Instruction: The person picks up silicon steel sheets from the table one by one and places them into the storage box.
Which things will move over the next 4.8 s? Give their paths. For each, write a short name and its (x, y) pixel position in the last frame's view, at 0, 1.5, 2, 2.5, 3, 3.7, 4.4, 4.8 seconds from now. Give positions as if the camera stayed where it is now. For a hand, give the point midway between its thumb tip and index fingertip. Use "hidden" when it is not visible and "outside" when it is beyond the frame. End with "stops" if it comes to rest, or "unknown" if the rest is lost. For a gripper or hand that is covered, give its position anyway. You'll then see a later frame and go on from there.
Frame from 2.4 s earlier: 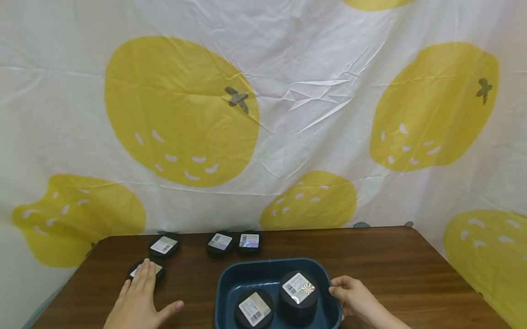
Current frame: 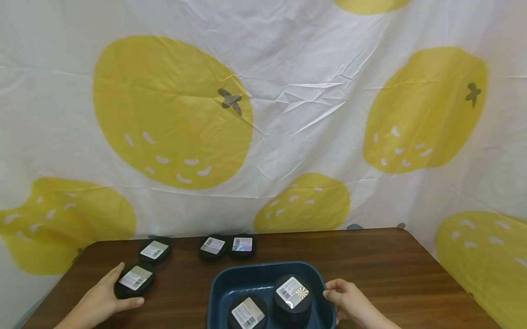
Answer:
black round disc with white label: (135, 280) (136, 279) (136, 280) (135, 283) (144, 279) (180, 274) (206, 279) (212, 280)
left hand: (139, 271) (141, 270) (141, 271) (141, 273) (150, 269) (185, 266) (209, 270) (214, 272)

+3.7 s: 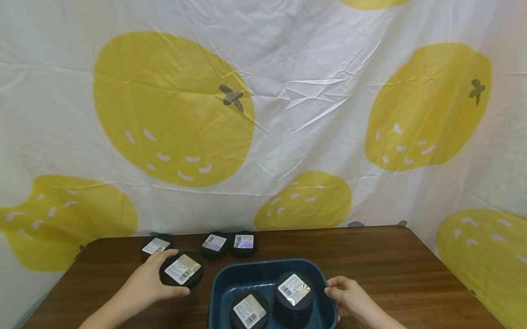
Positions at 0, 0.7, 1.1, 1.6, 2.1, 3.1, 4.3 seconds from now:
black round disc with white label: (182, 271) (207, 276) (214, 278) (224, 281) (241, 288) (250, 301) (251, 305)
left hand: (186, 263) (211, 267) (216, 269) (225, 272) (240, 279) (248, 293) (248, 296)

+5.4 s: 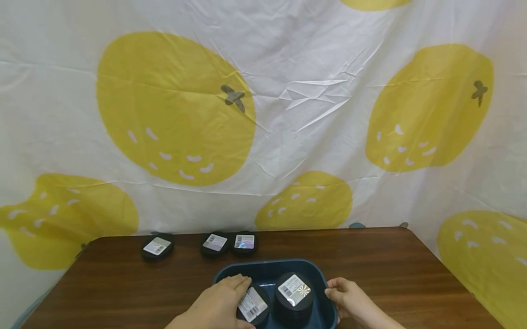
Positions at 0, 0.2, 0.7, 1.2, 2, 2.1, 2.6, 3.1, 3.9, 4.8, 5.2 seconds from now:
left hand: (250, 293) (251, 286) (236, 275) (218, 269) (197, 266) (194, 266) (179, 265) (165, 264) (154, 254) (151, 246) (149, 245)

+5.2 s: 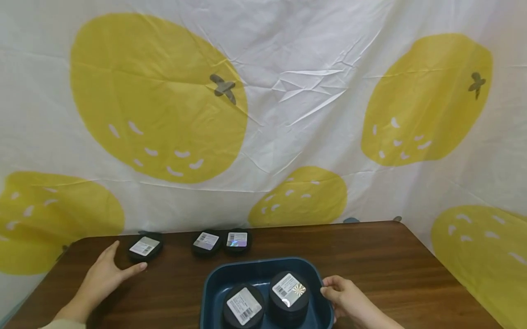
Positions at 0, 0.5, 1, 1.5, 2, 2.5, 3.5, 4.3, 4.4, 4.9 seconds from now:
black round disc with white label: (145, 248) (145, 248) (145, 247) (146, 246) (146, 246) (148, 246) (152, 246) (171, 254) (173, 254) (183, 257)
left hand: (137, 246) (144, 242) (148, 240) (151, 240) (149, 242) (152, 241) (157, 240) (175, 245) (177, 245) (187, 249)

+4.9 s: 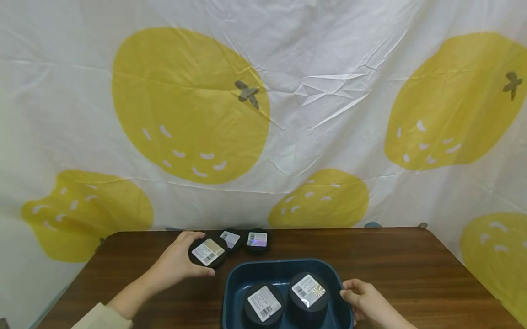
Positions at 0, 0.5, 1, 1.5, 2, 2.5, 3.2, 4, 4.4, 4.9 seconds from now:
black round disc with white label: (207, 252) (221, 261) (234, 272) (247, 284) (258, 293) (265, 296) stops
left hand: (210, 246) (224, 254) (237, 264) (247, 274) (258, 285) (264, 286) (263, 289) (262, 289) (263, 289) (262, 282)

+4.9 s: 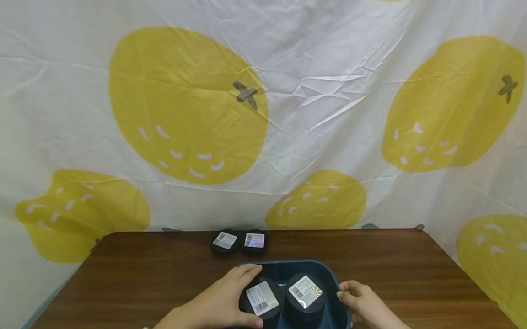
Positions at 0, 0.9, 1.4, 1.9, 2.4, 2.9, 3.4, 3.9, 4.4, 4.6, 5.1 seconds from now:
left hand: (259, 283) (235, 270) (219, 263) (211, 261) (211, 258) (211, 249) (211, 245) (213, 241) (214, 237) (216, 235) (220, 233)

